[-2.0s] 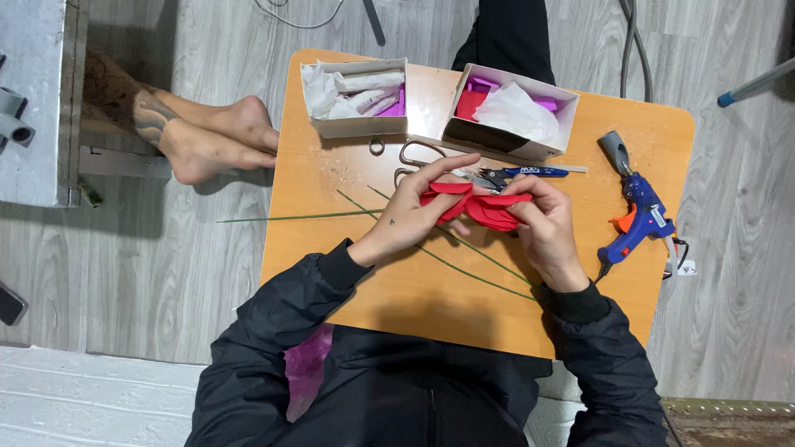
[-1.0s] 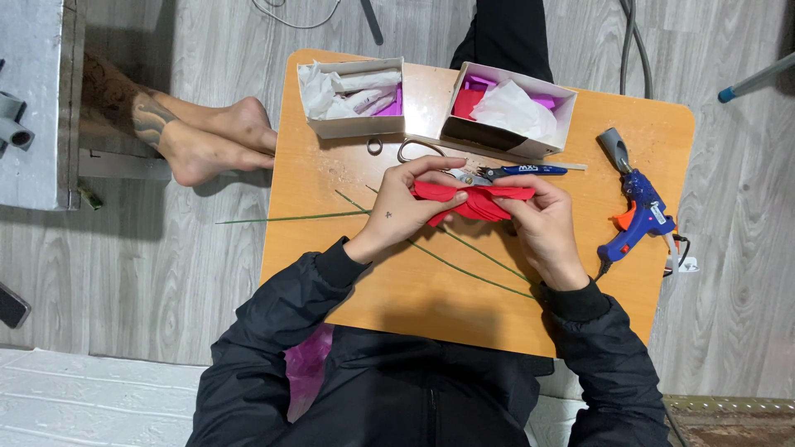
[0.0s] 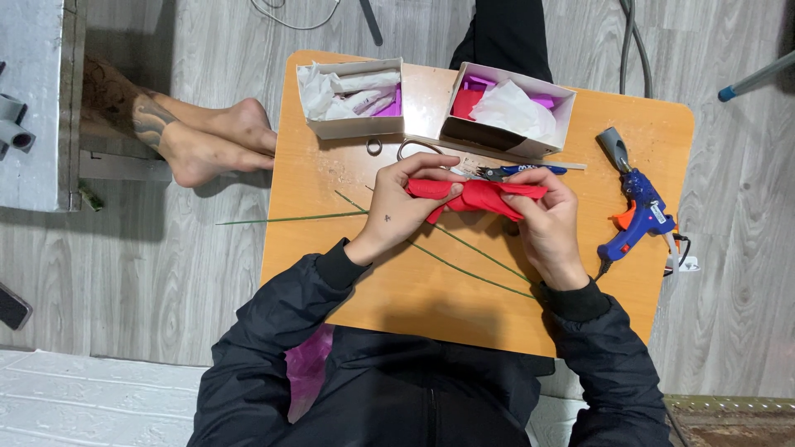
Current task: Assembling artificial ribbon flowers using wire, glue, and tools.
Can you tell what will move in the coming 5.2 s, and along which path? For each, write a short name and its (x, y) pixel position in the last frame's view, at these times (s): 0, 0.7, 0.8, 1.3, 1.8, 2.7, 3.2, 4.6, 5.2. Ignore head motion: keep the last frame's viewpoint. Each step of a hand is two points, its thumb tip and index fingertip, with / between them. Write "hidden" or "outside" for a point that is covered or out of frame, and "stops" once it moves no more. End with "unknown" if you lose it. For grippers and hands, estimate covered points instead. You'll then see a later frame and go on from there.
left hand: (458, 189)/(458, 158) (458, 186)/(464, 164) (458, 186)/(467, 165) (450, 190)/(473, 163) (462, 195)/(479, 169) (462, 198)/(463, 163) (460, 192)/(475, 162) (458, 192)/(473, 164) (460, 197)/(459, 172)
right hand: (509, 194)/(515, 182) (500, 200)/(504, 189) (507, 193)/(514, 183) (499, 201)/(501, 189) (505, 201)/(506, 188) (498, 199)/(497, 184) stops

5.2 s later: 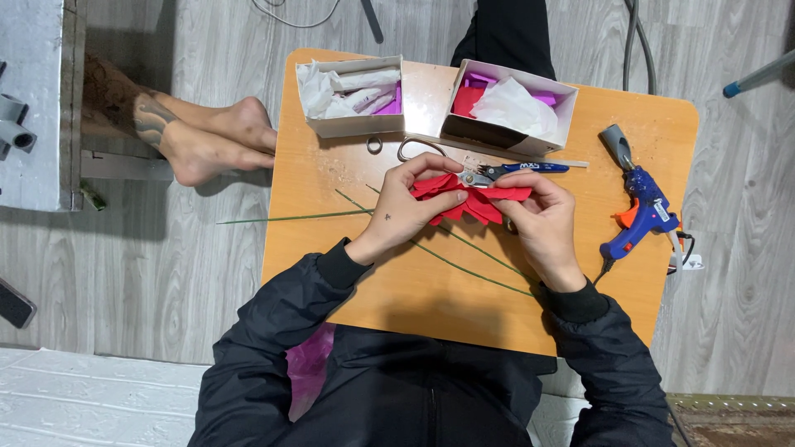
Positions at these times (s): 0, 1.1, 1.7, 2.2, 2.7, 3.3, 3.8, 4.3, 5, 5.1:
left hand: (461, 196)/(460, 171) (461, 196)/(471, 161) (461, 195)/(466, 156) (459, 188)/(470, 151) (464, 197)/(469, 166) (467, 197)/(472, 162) (463, 196)/(461, 171) (463, 200)/(466, 164) (464, 195)/(467, 164) (463, 192)/(471, 160)

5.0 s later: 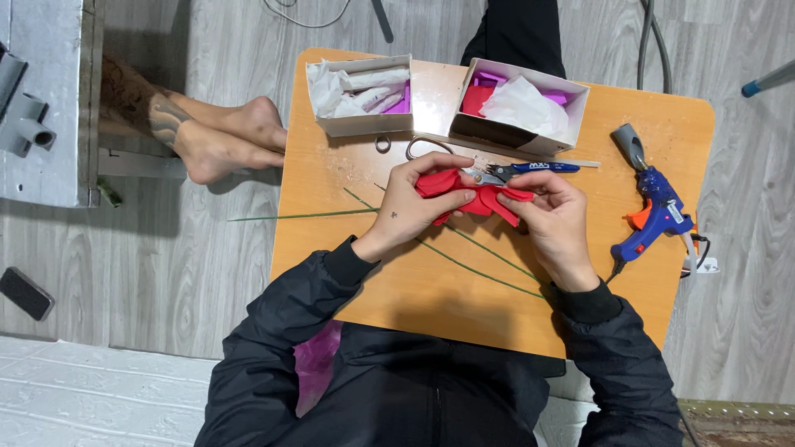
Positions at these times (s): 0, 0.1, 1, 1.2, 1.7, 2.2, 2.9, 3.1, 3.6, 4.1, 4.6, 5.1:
red ribbon petals: (477, 197) (475, 196) (479, 198) (479, 198) (472, 209) (479, 211) (491, 203) (491, 203) (494, 203) (496, 200) (509, 203) (490, 216)
left hand: (468, 195)/(471, 163) (467, 192)/(475, 159) (455, 207)/(481, 156) (451, 194)/(476, 158) (443, 208)/(459, 186) (463, 210)/(460, 181) (463, 186)/(468, 176) (462, 182)/(465, 175) (469, 187)/(472, 179) (450, 168)/(450, 164) (225, 177)/(218, 172) (446, 215)/(458, 185)
right hand: (508, 196)/(511, 183) (505, 196)/(506, 186) (502, 196)/(503, 184) (498, 198)/(504, 189) (487, 210)/(492, 195) (485, 209)/(486, 195) (497, 201)/(501, 187) (495, 200)/(500, 187) (498, 201)/(503, 188) (502, 198)/(509, 188) (519, 199)/(524, 190) (497, 211)/(502, 200)

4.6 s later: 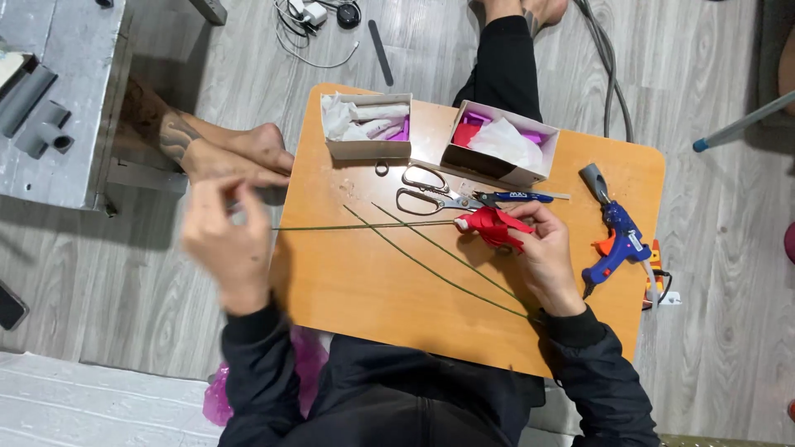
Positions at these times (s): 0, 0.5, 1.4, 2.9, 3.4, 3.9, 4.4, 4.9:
red ribbon petals: (497, 227) (480, 239) (483, 243) (502, 226) (479, 230) (478, 228) (420, 158) (402, 137)
white cardboard box with tissue rolls: (368, 127) (368, 127) (368, 127) (368, 127) (376, 141) (376, 137) (377, 136) (381, 144)
left hand: (248, 187)/(244, 181) (444, 231)/(454, 207) (468, 230)/(474, 222) (353, 156)/(345, 118) (343, 168)/(350, 158) (343, 170)/(348, 157) (344, 167)/(350, 156) (351, 177)/(356, 164)
right hand: (506, 224)/(510, 216) (487, 235)/(491, 225) (477, 239)/(479, 240) (511, 225)/(514, 215) (486, 228)/(486, 215) (485, 227)/(485, 213) (427, 154)/(428, 142) (404, 139)/(407, 128)

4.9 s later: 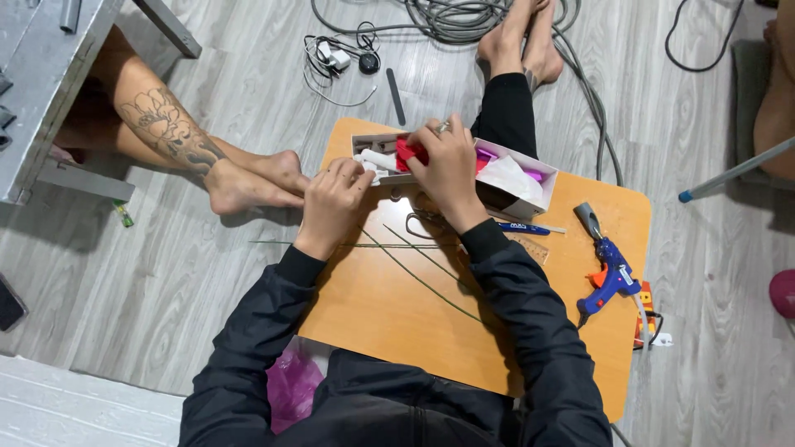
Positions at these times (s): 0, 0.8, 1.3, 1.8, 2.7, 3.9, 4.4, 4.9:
red ribbon petals: (411, 153) (423, 200) (421, 220) (420, 218) (412, 156) stops
small wooden table: (472, 263) (472, 263) (472, 263) (472, 263) (472, 263) (472, 263) (472, 263) (466, 236)
left hand: (363, 186)/(369, 174) (371, 197)/(371, 183) (380, 200)/(377, 183) (377, 200)/(377, 182) (367, 177)/(371, 151) (356, 268)/(354, 257) (195, 253)/(204, 269) (312, 283)/(306, 278)
right hand: (411, 156)/(415, 146) (434, 204)/(436, 191) (423, 217)/(429, 207) (429, 219)/(434, 205) (425, 158)/(431, 146) unknown

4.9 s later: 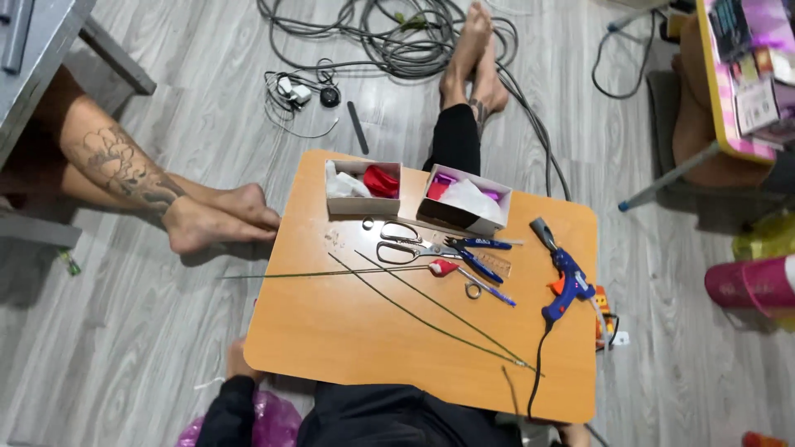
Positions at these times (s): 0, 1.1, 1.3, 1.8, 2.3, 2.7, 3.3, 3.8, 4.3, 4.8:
small wooden table: (429, 278) (432, 320) (436, 324) (428, 310) (449, 281) (442, 283) (435, 308) (436, 306) (421, 312) (428, 303)
left hand: (274, 344)/(267, 339) (245, 324)/(261, 305) (254, 330)/(261, 308) (250, 318)/(257, 293) (262, 274)/(271, 257) (260, 279)/(266, 260) (244, 323)/(253, 302) (204, 336)/(235, 311) (245, 272)/(305, 278) (220, 282)/(274, 281)
right hand: (595, 442)/(594, 424) (578, 405)/(574, 369) (575, 411)/(575, 369) (572, 401)/(576, 361) (595, 373)/(597, 330) (586, 362)/(589, 324) (584, 400)/(580, 358) (580, 390)/(580, 354) (579, 373)/(583, 371) (582, 373)/(585, 373)

